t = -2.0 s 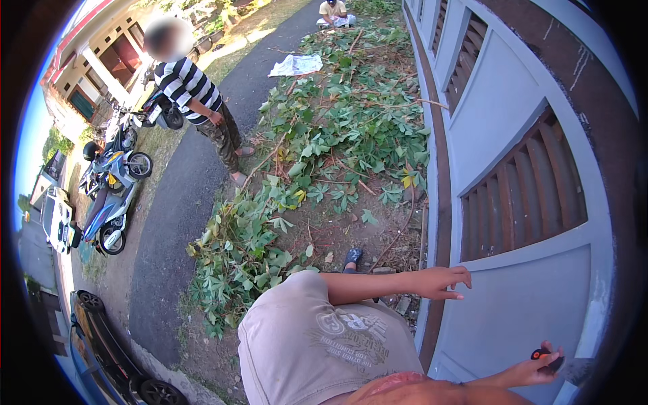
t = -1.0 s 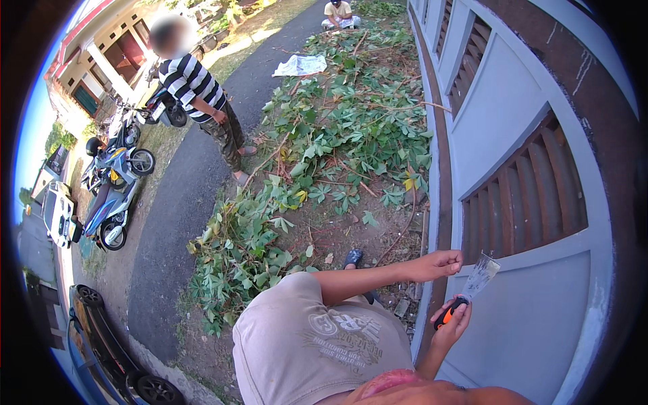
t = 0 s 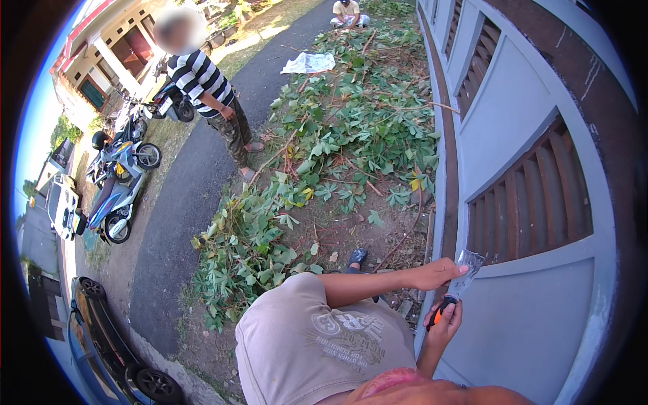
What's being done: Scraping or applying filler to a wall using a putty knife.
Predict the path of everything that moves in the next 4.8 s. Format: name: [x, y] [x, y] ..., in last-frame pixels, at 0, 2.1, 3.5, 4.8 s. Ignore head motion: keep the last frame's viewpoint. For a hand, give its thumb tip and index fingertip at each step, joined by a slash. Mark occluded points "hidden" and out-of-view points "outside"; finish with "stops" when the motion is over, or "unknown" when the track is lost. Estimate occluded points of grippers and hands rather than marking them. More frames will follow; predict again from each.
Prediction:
putty knife with black and orange handle: [454, 293] hidden [566, 379] [555, 358]
left hand: [465, 268]/[443, 287] [461, 237]/[472, 236] [535, 388]/[578, 367] [458, 259]/[468, 250]

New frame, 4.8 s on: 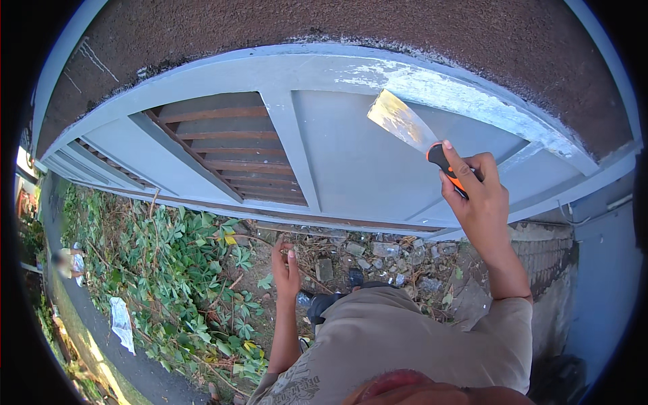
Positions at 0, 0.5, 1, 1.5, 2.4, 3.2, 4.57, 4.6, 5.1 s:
putty knife with black and orange handle: [430, 149] [422, 143] [410, 148] [406, 140] [425, 192] [449, 208] [445, 185] [443, 184] [447, 140]
left hand: [291, 252]/[282, 237] [301, 252]/[292, 237] [295, 264]/[286, 250] [297, 261]/[284, 248] [311, 182]/[302, 175] [368, 93]/[360, 87] [342, 148]/[333, 144] [337, 158]/[328, 154] [354, 210]/[332, 184]
right hand: [445, 179]/[445, 143] [432, 169]/[437, 138] [416, 172]/[427, 147] [410, 164]/[422, 139] [421, 211]/[434, 195] [447, 225]/[456, 213] [454, 206]/[462, 188] [455, 202]/[463, 183] [463, 162]/[466, 139]

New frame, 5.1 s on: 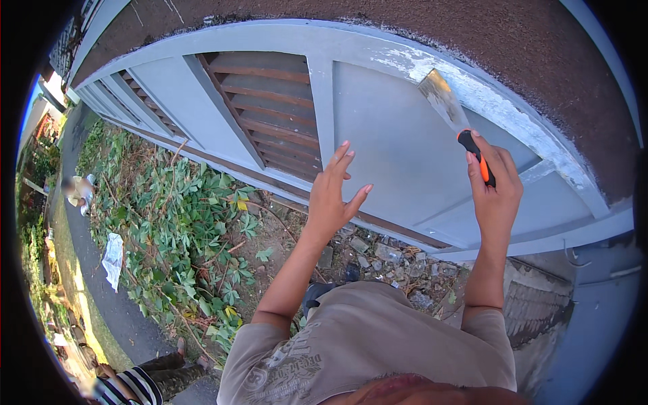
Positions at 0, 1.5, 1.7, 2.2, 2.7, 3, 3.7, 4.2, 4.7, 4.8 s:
putty knife with black and orange handle: [461, 132] [452, 131] [451, 130] [440, 130] [424, 120] [409, 129] [444, 204] [403, 184] [465, 146] [466, 138]
left hand: [366, 184]/[351, 153] [441, 161]/[419, 89] [438, 160]/[418, 89] [433, 154]/[420, 88] [416, 140]/[412, 80] [396, 160]/[386, 95] [373, 201]/[370, 172] [336, 216]/[329, 199] [348, 208]/[341, 186] [366, 202]/[361, 174]
right hand: [473, 156]/[478, 133] [458, 158]/[465, 133] [454, 157]/[463, 133] [441, 151]/[454, 134] [422, 137]/[434, 121] [416, 149]/[425, 132] [441, 191]/[447, 182] [407, 210]/[413, 199] [478, 176]/[483, 147] [483, 169]/[486, 139]

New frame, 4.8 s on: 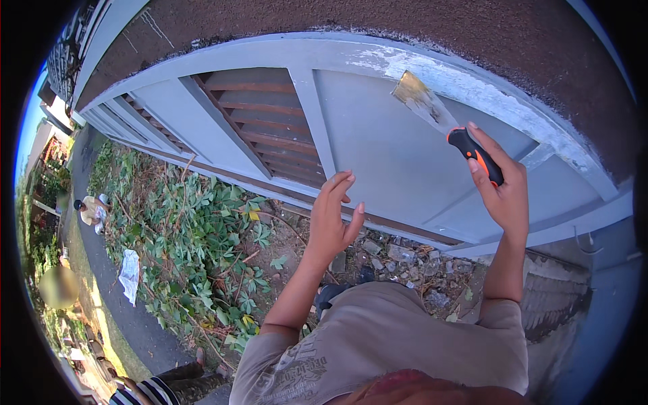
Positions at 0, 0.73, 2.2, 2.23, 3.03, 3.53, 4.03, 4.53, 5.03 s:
putty knife with black and orange handle: [452, 131] [437, 122] [437, 134] [443, 134] [446, 138] [448, 129] [455, 142] [407, 219] [391, 252]
left hand: [360, 204]/[351, 177] [428, 157]/[409, 95] [326, 238]/[305, 200] [323, 239]/[303, 201] [332, 224]/[321, 186] [331, 237]/[316, 202] [304, 235]/[288, 204] [316, 218]/[308, 195] [315, 252]/[310, 238]
right hand: [472, 161]/[472, 129] [454, 154]/[452, 118] [448, 155]/[448, 127] [451, 155]/[453, 127] [461, 165]/[467, 138] [447, 145]/[452, 118] [464, 179]/[472, 163] [396, 218]/[396, 219] [382, 258]/[391, 257]

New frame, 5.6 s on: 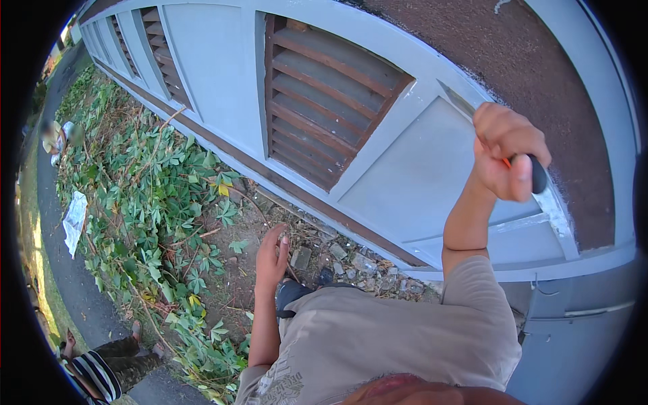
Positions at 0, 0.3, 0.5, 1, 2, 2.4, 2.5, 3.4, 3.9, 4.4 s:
putty knife with black and orange handle: [493, 137] [511, 140] [476, 95] [459, 79] [500, 104] [464, 104] [496, 100] [337, 187] [395, 313] [340, 335]
left hand: [286, 238]/[286, 225] [263, 229]/[264, 218] [263, 222]/[264, 212] [273, 216]/[273, 206] [283, 207]/[280, 195] [277, 210]/[274, 198] [270, 212]/[269, 200] [254, 221]/[252, 206] [369, 132]/[366, 116] [383, 130]/[391, 108]
right hand: [507, 141]/[496, 142] [537, 164]/[521, 157] [498, 116]/[491, 118] [491, 87]/[488, 102] [514, 105]/[513, 115] [491, 111]/[497, 121] [510, 95]/[509, 107] [332, 193]/[346, 189] [392, 306]/[390, 313] [340, 331]/[333, 337]

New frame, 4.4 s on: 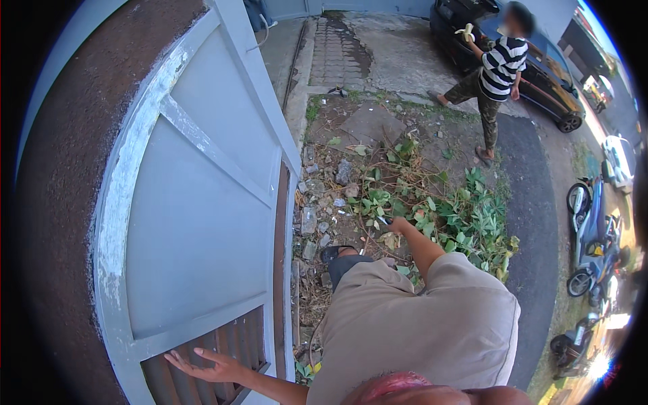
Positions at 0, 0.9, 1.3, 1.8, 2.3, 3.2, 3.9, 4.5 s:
putty knife with black and orange handle: [386, 224] [319, 236] [362, 253] [326, 255] [369, 252] [358, 254] stops
left hand: [194, 355]/[174, 358] outside outside unknown
right hand: [382, 228]/[391, 229] [319, 250]/[316, 238] [360, 262]/[370, 257] [326, 265]/[330, 256] [369, 266]/[372, 256] [357, 265]/[364, 261] stops

